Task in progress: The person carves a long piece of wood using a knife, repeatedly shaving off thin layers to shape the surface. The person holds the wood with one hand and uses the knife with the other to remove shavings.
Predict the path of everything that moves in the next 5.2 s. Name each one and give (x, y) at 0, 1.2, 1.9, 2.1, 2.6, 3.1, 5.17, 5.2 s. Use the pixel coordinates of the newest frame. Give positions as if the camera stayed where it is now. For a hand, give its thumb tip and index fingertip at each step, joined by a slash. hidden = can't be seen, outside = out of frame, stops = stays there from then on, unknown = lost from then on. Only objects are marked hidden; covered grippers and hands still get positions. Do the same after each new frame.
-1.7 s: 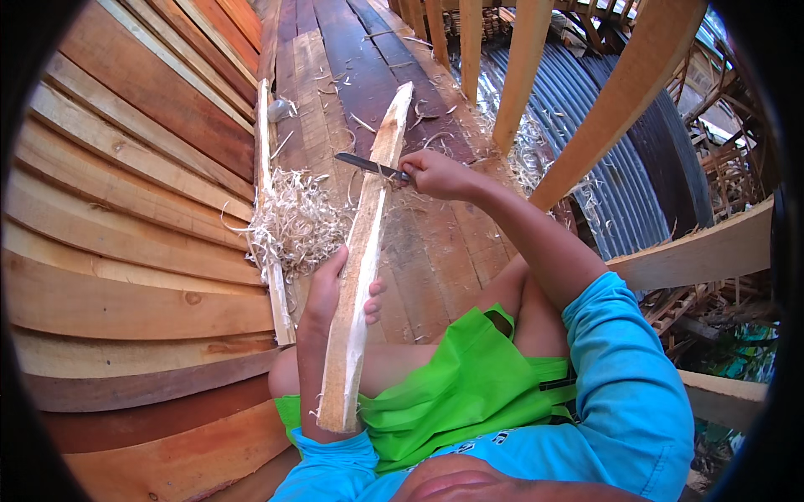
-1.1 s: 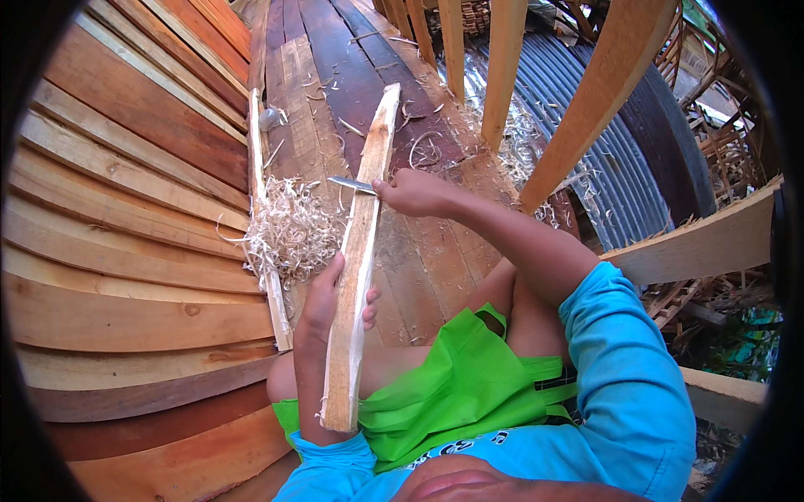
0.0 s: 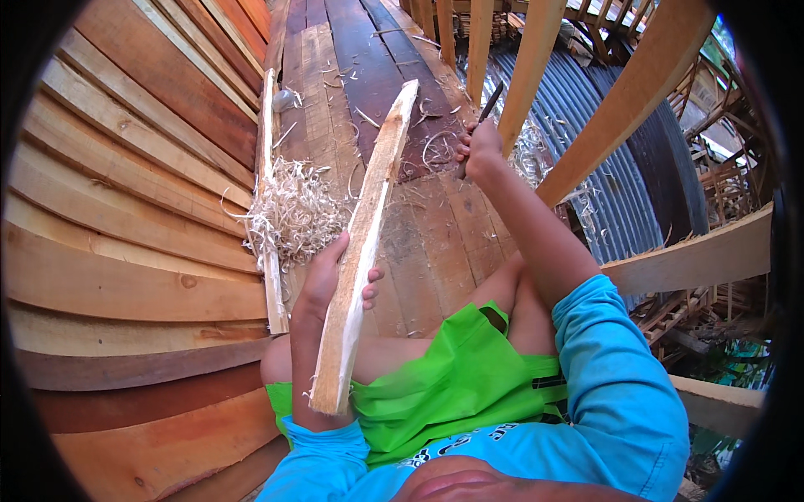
long pale wooden stick: (363, 238) (357, 245) (359, 241) (367, 251) (323, 223) (283, 240) (285, 279) (287, 279)
carving knife: (480, 122) (378, 169) (371, 165) (447, 123) (424, 123) (390, 130) (314, 221) (319, 216)
left hand: (345, 232)/(376, 242) (340, 232)/(378, 244) (339, 229)/(371, 239) (334, 253)/(374, 270) (279, 245)/(318, 240) (245, 254)/(233, 253) (278, 278)/(262, 283) (281, 277)/(264, 282)
right hand: (474, 117)/(462, 126) (399, 152)/(416, 180) (402, 148)/(412, 170) (462, 117)/(466, 132) (413, 133)/(414, 156) (381, 147)/(377, 180) (362, 192)/(373, 219) (364, 187)/(375, 213)

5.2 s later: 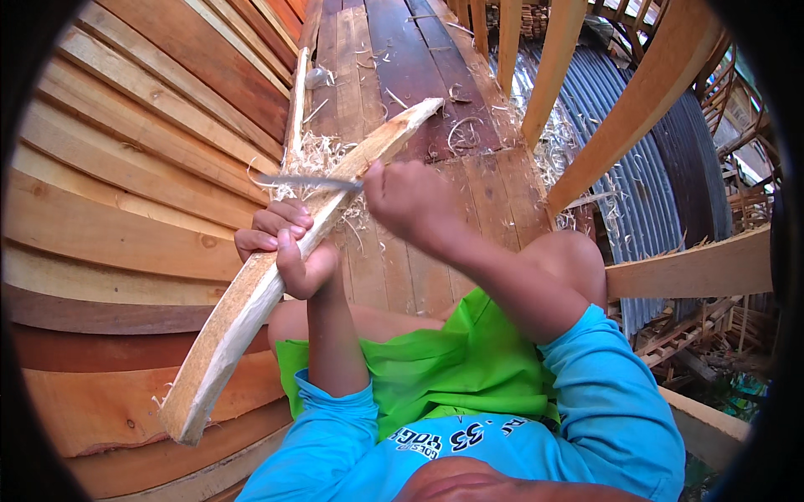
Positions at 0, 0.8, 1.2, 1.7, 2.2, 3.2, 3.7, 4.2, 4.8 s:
long pale wooden stick: (297, 237) (300, 235) (306, 226) (311, 226) (292, 235) (299, 228) (299, 220) (290, 228) (284, 231)
carving knife: (337, 183) (342, 171) (384, 142) (392, 143) (334, 187) (390, 136) (402, 136) (394, 141) (391, 139)
left hand: (291, 234)/(274, 238) (276, 244)/(260, 247) (275, 243)/(260, 246) (283, 241)/(269, 245) (265, 243)/(257, 250) (270, 240)/(260, 247) (259, 241)/(249, 249) (252, 241)/(240, 244) (245, 242)/(242, 250)
right hand: (382, 159)/(392, 185) (390, 154)/(400, 184) (409, 144)/(415, 168) (412, 142)/(417, 164) (380, 156)/(391, 180) (410, 143)/(414, 172) (414, 140)/(418, 164) (407, 139)/(414, 163) (415, 135)/(424, 160)

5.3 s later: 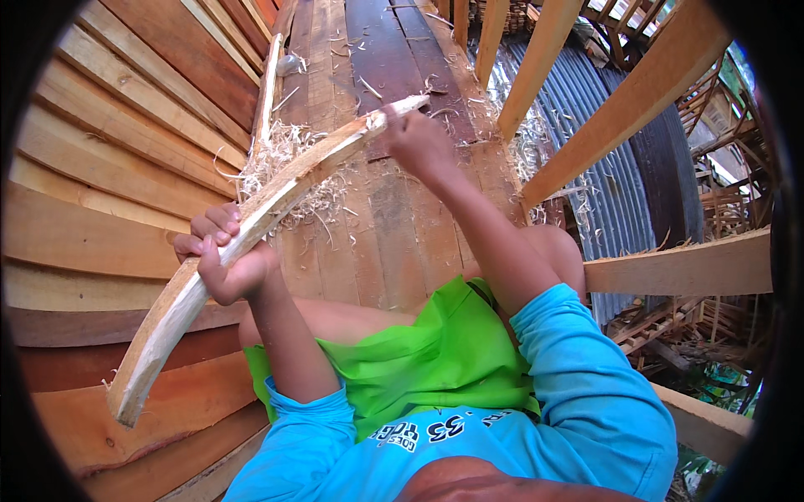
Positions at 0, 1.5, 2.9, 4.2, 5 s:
carving knife: (381, 123) (364, 140) (331, 152) (317, 168) (320, 170)
left hand: (209, 241)/(205, 249) (210, 238)/(207, 246) (191, 238)/(200, 248) (206, 234)/(212, 243) (208, 226)/(214, 233)
right hand: (398, 113)/(402, 136) (368, 145)/(377, 152) (343, 159)/(360, 170) (357, 159)/(363, 170) (363, 153)/(369, 163)

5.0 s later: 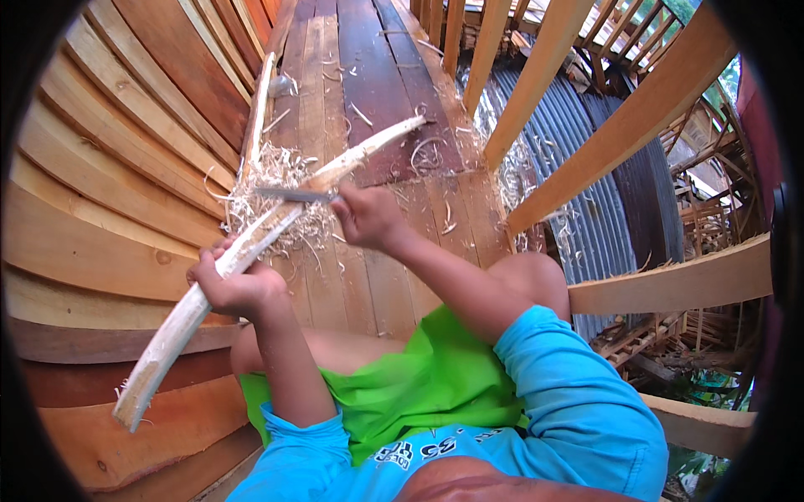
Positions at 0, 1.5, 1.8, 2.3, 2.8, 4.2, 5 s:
long pale wooden stick: (249, 245) (266, 240) (260, 241) (261, 241) (257, 242) (263, 239) (264, 240)
carving knife: (314, 196) (323, 183) (326, 185) (340, 179) (341, 172) (379, 133) (358, 150)
left hand: (203, 247)/(209, 255) (238, 267)/(221, 268) (227, 270)/(212, 270) (228, 270)/(212, 271) (232, 271)/(213, 271) (234, 268)/(217, 268) (239, 271)/(221, 270)
right hand: (358, 180)/(363, 190) (362, 174)/(368, 187) (360, 184)/(372, 197) (365, 177)/(377, 191) (363, 181)/(380, 192) (397, 144)/(404, 157) (370, 152)/(392, 179)

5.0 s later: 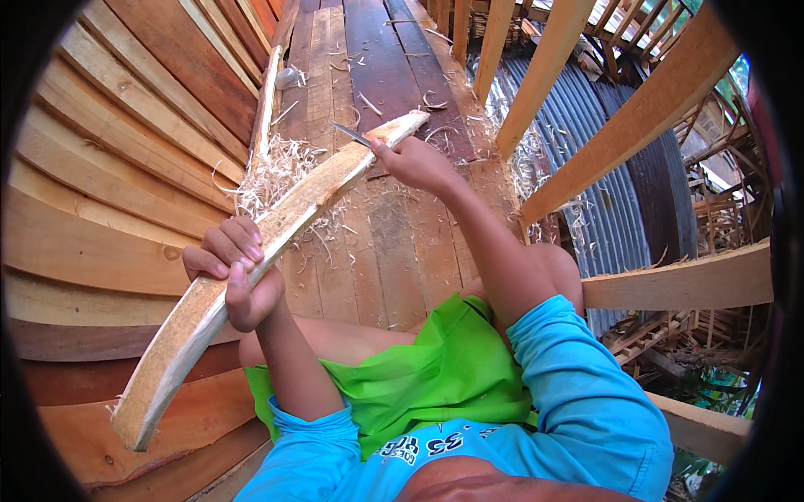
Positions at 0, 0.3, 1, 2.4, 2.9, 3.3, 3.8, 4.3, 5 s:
carving knife: (366, 142) (390, 139) (371, 119) (343, 180) (347, 182) (419, 142) (383, 149) (347, 163) (346, 180)
left hand: (243, 268)/(225, 267) (239, 267)/(221, 267) (236, 263)/(219, 264) (241, 266)/(222, 263) (242, 265)/(222, 265) (238, 269)/(220, 267) (241, 260)/(222, 260) (226, 261)/(212, 263) (237, 262)/(224, 263)
right hand: (377, 143)/(401, 170) (393, 131)/(413, 159) (384, 138)/(386, 143) (385, 157)/(394, 179) (392, 157)/(396, 179) (415, 140)/(420, 170) (394, 151)/(399, 175) (373, 159)/(383, 176) (388, 159)/(395, 179)

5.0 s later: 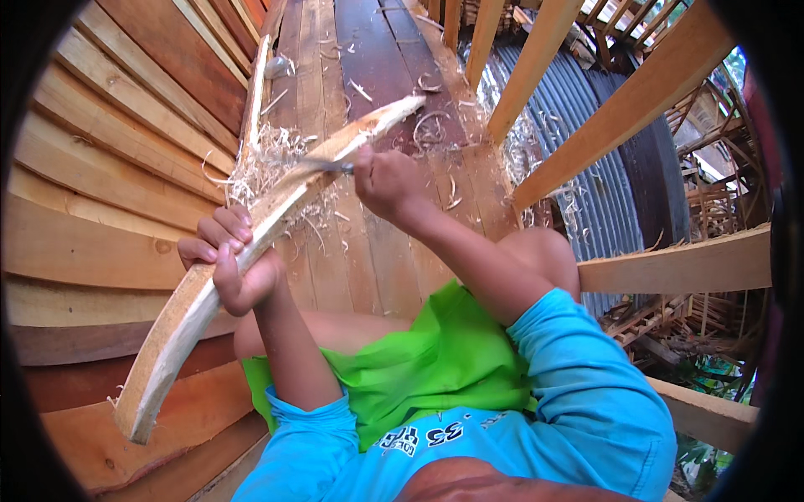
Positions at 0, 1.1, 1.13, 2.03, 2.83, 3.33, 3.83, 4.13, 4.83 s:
carving knife: (335, 167) (370, 133) (364, 138) (367, 137) (391, 123) (370, 119) (366, 123) (373, 134) (402, 76)
left hand: (227, 252)/(214, 254) (211, 253)/(200, 254) (211, 254)/(200, 256) (223, 255)/(207, 256) (212, 258)/(199, 261) stops
right hand: (378, 145)/(385, 165) (390, 129)/(392, 158) (387, 129)/(389, 160) (390, 132)/(394, 161) (384, 114)/(386, 133) (378, 129)/(378, 158) (370, 131)/(382, 161) (375, 129)/(388, 156) (383, 96)/(389, 111)

